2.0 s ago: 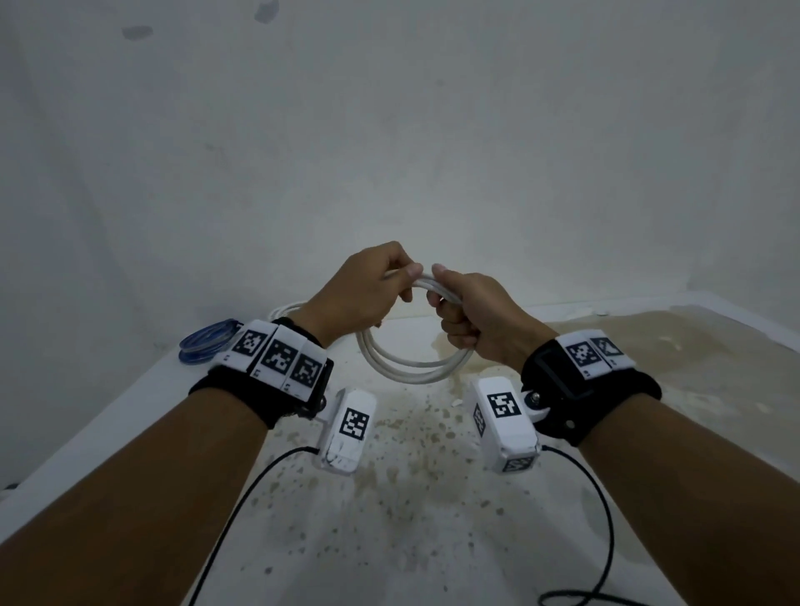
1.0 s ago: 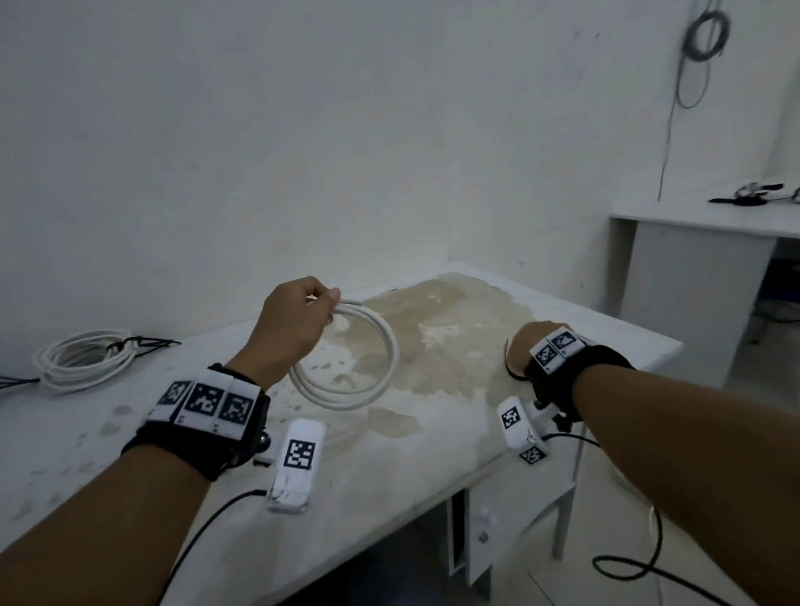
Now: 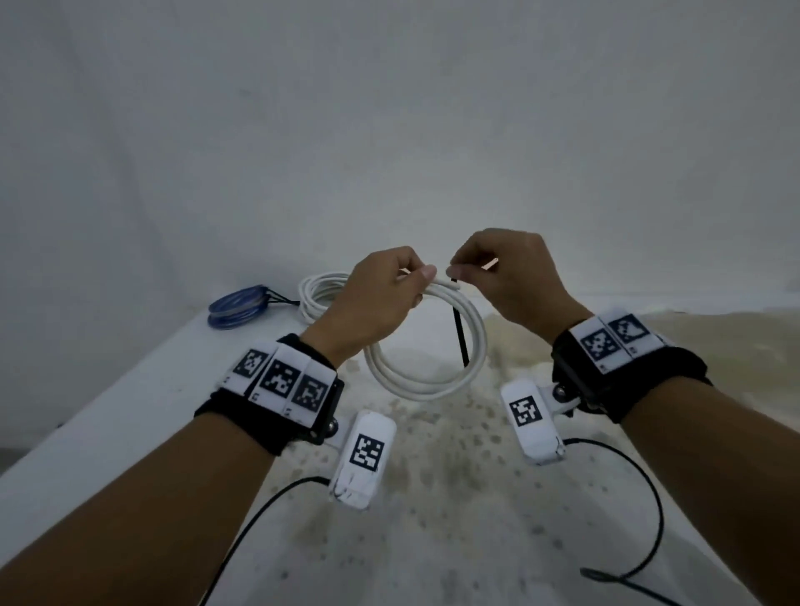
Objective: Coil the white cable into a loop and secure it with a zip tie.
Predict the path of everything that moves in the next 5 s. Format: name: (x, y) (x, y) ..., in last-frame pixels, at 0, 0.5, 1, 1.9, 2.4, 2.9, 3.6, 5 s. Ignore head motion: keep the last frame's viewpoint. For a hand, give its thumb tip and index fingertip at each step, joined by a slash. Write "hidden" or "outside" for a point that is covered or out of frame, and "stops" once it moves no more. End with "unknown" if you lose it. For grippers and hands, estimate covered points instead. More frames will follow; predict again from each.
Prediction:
white cable coil: (425, 340) (434, 329) (463, 313) (436, 303) (434, 305) (431, 306) (427, 312) (468, 316)
black zip tie: (459, 325) (437, 293) (477, 268) (438, 265) (441, 265) (443, 266) (449, 269) (467, 244)
left hand: (432, 263)/(425, 286) (430, 269)/(428, 288) (463, 249)/(451, 279) (426, 236)/(423, 264) (428, 240)/(423, 269) (430, 241)/(428, 269) (447, 250)/(453, 267) (453, 248)/(461, 272)
right hand: (449, 272)/(456, 271) (440, 266)/(444, 269) (467, 239)/(468, 244) (444, 242)/(439, 243) (442, 244)/(441, 246) (446, 240)/(444, 243) (443, 251)/(448, 247) (466, 235)/(470, 246)

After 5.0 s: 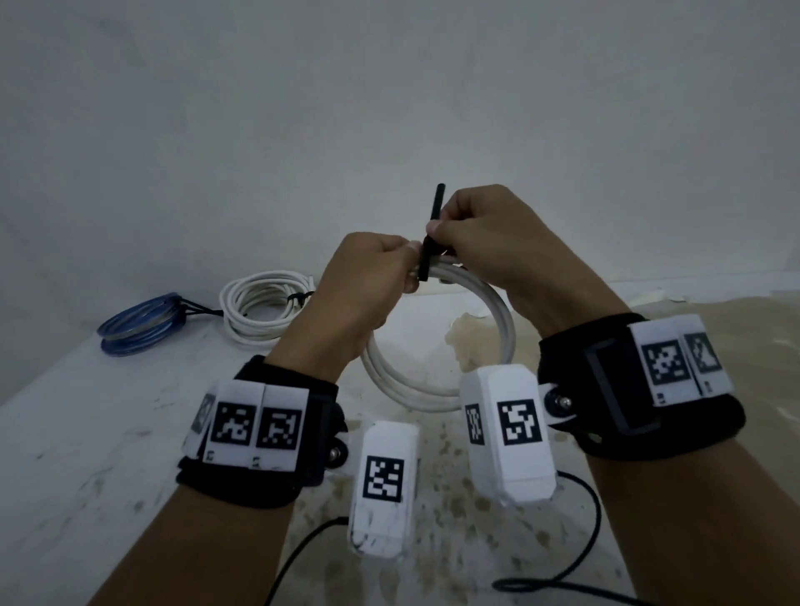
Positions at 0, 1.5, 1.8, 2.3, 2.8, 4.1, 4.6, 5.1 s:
white cable coil: (439, 335) (438, 336) (448, 335) (445, 343) (454, 356) (237, 302) (266, 265) (260, 295)
black zip tie: (431, 237) (434, 230) (445, 236) (450, 246) (451, 260) (293, 228) (316, 247) (333, 256)
left hand: (413, 241)/(426, 274) (418, 239)/(435, 258) (427, 235)/(444, 258) (435, 242)/(448, 269) (444, 264)/(449, 294) (156, 251)/(188, 267) (177, 274)/(176, 288) (205, 308)/(199, 318)
right hand: (431, 221)/(437, 238) (423, 222)/(442, 237) (438, 226)/(451, 241) (438, 237)/(452, 250) (446, 259)/(455, 273) (266, 241)/(262, 266) (305, 252)/(296, 262) (292, 286)/(298, 290)

